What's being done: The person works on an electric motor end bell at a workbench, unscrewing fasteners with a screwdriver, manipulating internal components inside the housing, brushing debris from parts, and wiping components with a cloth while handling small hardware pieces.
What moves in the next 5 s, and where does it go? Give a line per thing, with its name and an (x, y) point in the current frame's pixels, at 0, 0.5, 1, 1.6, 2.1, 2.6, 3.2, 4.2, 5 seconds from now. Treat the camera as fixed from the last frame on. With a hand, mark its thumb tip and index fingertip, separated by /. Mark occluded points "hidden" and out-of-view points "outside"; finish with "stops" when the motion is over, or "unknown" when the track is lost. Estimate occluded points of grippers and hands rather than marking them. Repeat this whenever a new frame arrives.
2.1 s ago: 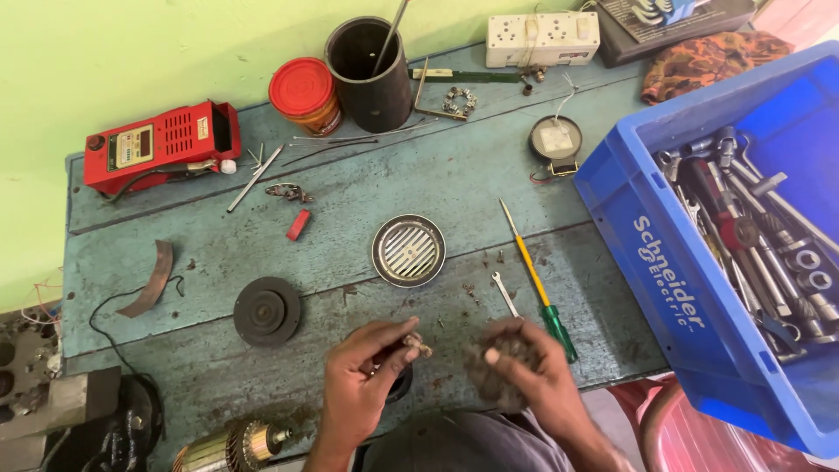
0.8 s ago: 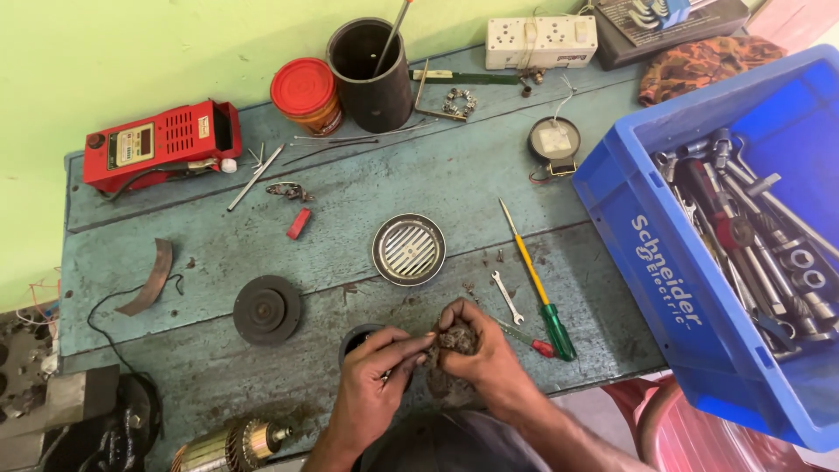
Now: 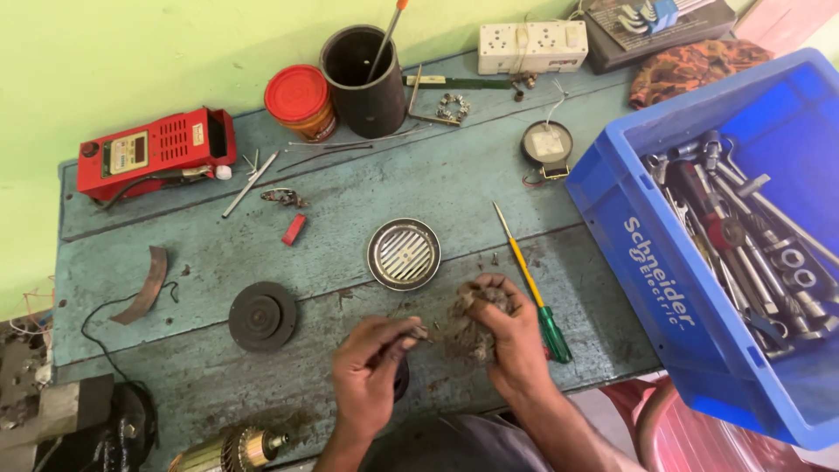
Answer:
dirty brown rag: (477, 321) (472, 326) (467, 332) (447, 340) (456, 352) (452, 338) (586, 257) stops
small metal contact assembly: (413, 334) (403, 336) (397, 331) (411, 335) (412, 336) (419, 344) (421, 340) (430, 344) (398, 286)
left hand: (415, 343)/(417, 322) (398, 340)/(400, 317) (396, 335)/(394, 317) (401, 343)/(402, 319) (408, 341)/(407, 323) (422, 352)/(418, 337) (420, 339)/(424, 321) (428, 351)/(426, 333) (385, 292)/(387, 276)
right hand: (472, 300)/(477, 288) (414, 352)/(413, 321) (463, 320)/(457, 317) (421, 342)/(422, 312) (441, 349)/(437, 337) (435, 332)/(431, 318) (513, 313)/(515, 310) (440, 334)/(448, 342) (421, 269)/(416, 289)

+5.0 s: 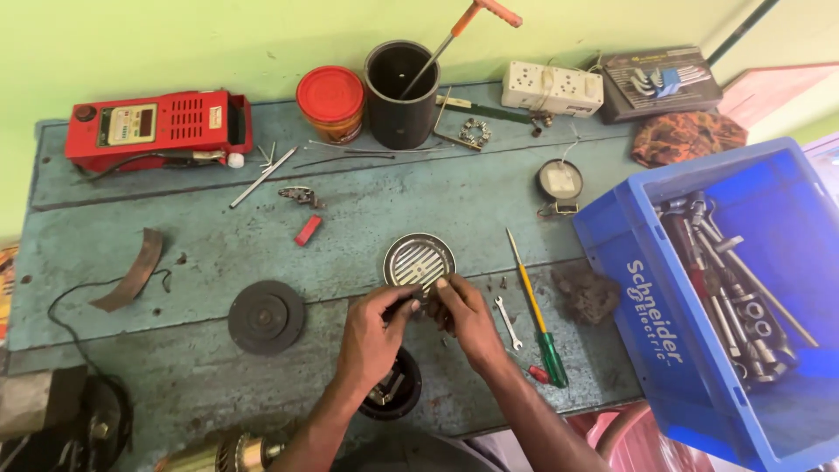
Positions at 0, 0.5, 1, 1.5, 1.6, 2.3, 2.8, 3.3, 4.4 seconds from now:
small metal contact assembly: (422, 296) (370, 276) (396, 288) (393, 290) (391, 289) (393, 288) (374, 281) (360, 285) (387, 307)
left hand: (415, 302)/(416, 286) (367, 270)/(369, 256) (389, 287)/(388, 270) (384, 288)/(386, 269) (385, 289)/(387, 271) (383, 285)/(384, 269) (378, 281)/(381, 264) (369, 283)/(369, 271) (379, 303)/(389, 287)
right hand: (442, 282)/(434, 301) (452, 266)/(453, 265) (408, 290)/(412, 307) (407, 300)/(405, 304) (404, 306)/(403, 290) (408, 295)/(404, 301) (415, 288)/(411, 289) (429, 286)/(434, 283) (463, 287)/(465, 277)

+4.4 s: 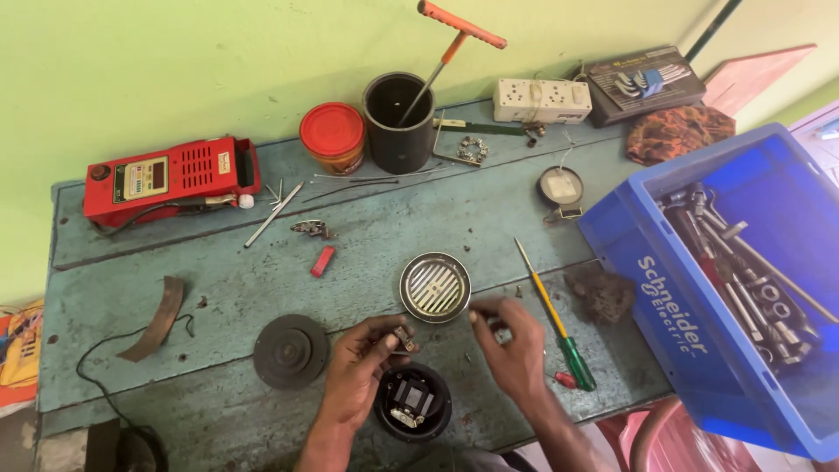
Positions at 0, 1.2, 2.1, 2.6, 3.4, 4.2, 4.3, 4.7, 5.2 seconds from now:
small metal contact assembly: (402, 341) (457, 361) (527, 378) (538, 388) (550, 405) (573, 370) (572, 370) (569, 379) (558, 381)
small red-handled file: (560, 376) (560, 376) (559, 369) (579, 390) (578, 404) (597, 381) (596, 379) (588, 388) (584, 392)
left hand: (394, 338)/(401, 320) (453, 371)/(455, 353) (525, 396)/(512, 361) (536, 400)/(516, 370) (552, 427)/(529, 394) (570, 375)/(572, 340) (568, 374)/(569, 342) (569, 380)/(532, 308) (559, 384)/(526, 314)
right hand: (475, 313)/(475, 302) (549, 384)/(552, 370) (568, 388)/(580, 387) (588, 405)/(607, 405) (584, 419)/(609, 423) (595, 386)/(619, 391) (597, 391)/(622, 396) (590, 398)/(618, 407) (584, 403)/(612, 408)

